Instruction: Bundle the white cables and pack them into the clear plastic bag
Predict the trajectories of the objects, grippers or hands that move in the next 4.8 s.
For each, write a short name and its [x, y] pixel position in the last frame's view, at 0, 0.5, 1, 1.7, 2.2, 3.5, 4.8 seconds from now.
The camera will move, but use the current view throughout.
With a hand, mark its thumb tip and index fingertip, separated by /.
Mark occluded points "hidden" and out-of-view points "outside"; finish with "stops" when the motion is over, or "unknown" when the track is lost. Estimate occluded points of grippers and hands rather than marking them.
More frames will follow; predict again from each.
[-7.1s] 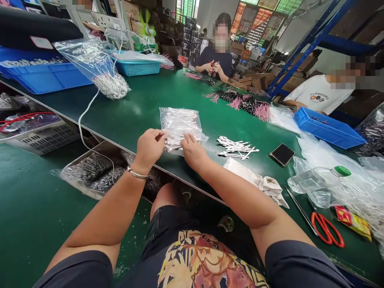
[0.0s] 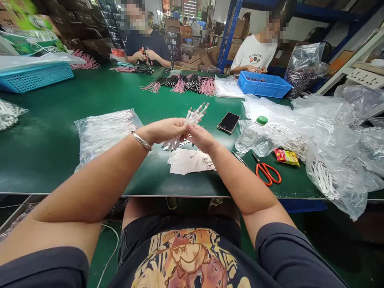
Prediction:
bunch of white cables: [188, 124] [195, 124] [186, 135] [176, 149] [170, 175] [184, 201] [183, 205]
left hand: [193, 130]/[187, 135] [172, 130]/[186, 135] [173, 141]/[179, 137] [132, 151]/[140, 143] [163, 195]/[172, 164] [180, 206]/[179, 211] [186, 205]/[187, 215]
right hand: [185, 124]/[177, 125] [188, 104]/[184, 118] [166, 136]/[170, 140] [163, 154]/[164, 159] [149, 193]/[155, 201] [174, 230]/[169, 228] [175, 228]/[170, 230]

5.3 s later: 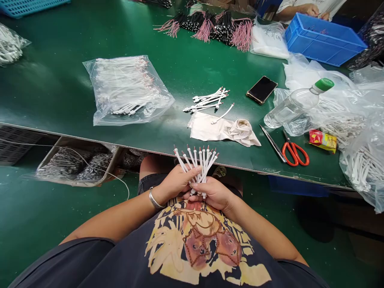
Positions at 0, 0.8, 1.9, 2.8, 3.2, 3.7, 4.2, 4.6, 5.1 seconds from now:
bunch of white cables: [197, 169] [199, 168] [189, 167] [190, 169] [188, 166] [188, 168] [193, 173] stops
red-handled scissors: [292, 150] [292, 150] [292, 150] [292, 150] [292, 150] [293, 150] [252, 178] [228, 179] [227, 180]
left hand: [202, 168]/[202, 178] [206, 169]/[210, 174] [203, 165]/[204, 163] [204, 167]/[202, 172] [201, 165]/[198, 165] [202, 165]/[200, 168] [208, 171]/[204, 176] [208, 174]/[204, 180] [208, 175]/[206, 181]
right hand: [191, 185]/[185, 187] [192, 187]/[187, 190] [212, 161]/[207, 162] [216, 162]/[208, 159] [262, 149]/[254, 144] [297, 157]/[298, 148] [240, 182]/[254, 171] [217, 184]/[228, 176] [215, 184]/[226, 181]

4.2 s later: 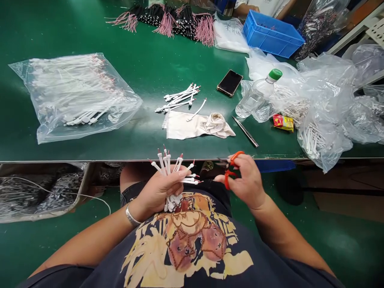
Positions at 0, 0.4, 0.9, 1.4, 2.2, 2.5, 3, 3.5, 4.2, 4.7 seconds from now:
bunch of white cables: [173, 176] [172, 179] [173, 179] [173, 179] [173, 179] [176, 181] [158, 189] [160, 191] [153, 189] [190, 181]
red-handled scissors: [229, 168] [208, 174] [207, 175] [208, 177] [281, 143] [280, 147] stops
left hand: [187, 171]/[185, 177] [188, 173]/[186, 180] [188, 175]/[187, 181] [189, 175]/[188, 181] [190, 171]/[186, 178] [191, 173]/[188, 181] [172, 183]/[172, 187] [172, 188]/[169, 195] [164, 175]/[173, 183] [199, 185]/[204, 181]
right hand: [220, 174]/[230, 161] [200, 181]/[209, 171] [198, 182]/[208, 176] [199, 183]/[212, 181] [279, 142]/[285, 144] [228, 154]/[225, 151] [180, 175]/[182, 175] [174, 177]/[173, 174] [191, 171]/[185, 172] [171, 206]/[168, 190]

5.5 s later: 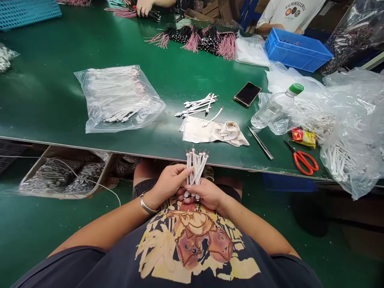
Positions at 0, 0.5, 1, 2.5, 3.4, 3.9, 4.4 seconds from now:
bunch of white cables: [194, 170] [196, 171] [196, 171] [192, 175] [194, 174] [194, 175] [181, 160]
left hand: [194, 169]/[191, 178] [196, 168]/[193, 174] [193, 167]/[192, 178] [195, 159]/[195, 157] [173, 149]/[172, 146] [206, 173]/[209, 170] [183, 148]/[187, 144]
right hand: [185, 187]/[180, 187] [189, 187]/[180, 187] [189, 186]/[180, 187] [186, 190]/[177, 193] [188, 188]/[179, 190] [186, 191]/[180, 198] [203, 178]/[198, 171]

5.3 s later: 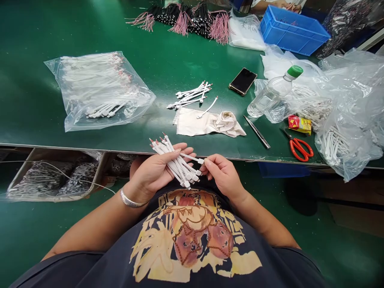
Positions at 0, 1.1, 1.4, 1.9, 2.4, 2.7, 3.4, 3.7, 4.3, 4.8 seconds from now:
left hand: [181, 153]/[186, 145] [177, 148]/[183, 140] [177, 148]/[183, 140] [176, 148]/[184, 141] [176, 147]/[184, 140] stops
right hand: [206, 160]/[204, 167] [195, 172]/[190, 173] [198, 166]/[195, 172] [205, 160]/[201, 171] [205, 164]/[202, 170] [193, 176]/[191, 179] [198, 170]/[193, 175] [198, 166]/[195, 171] [201, 163]/[197, 174] [197, 165]/[196, 172]

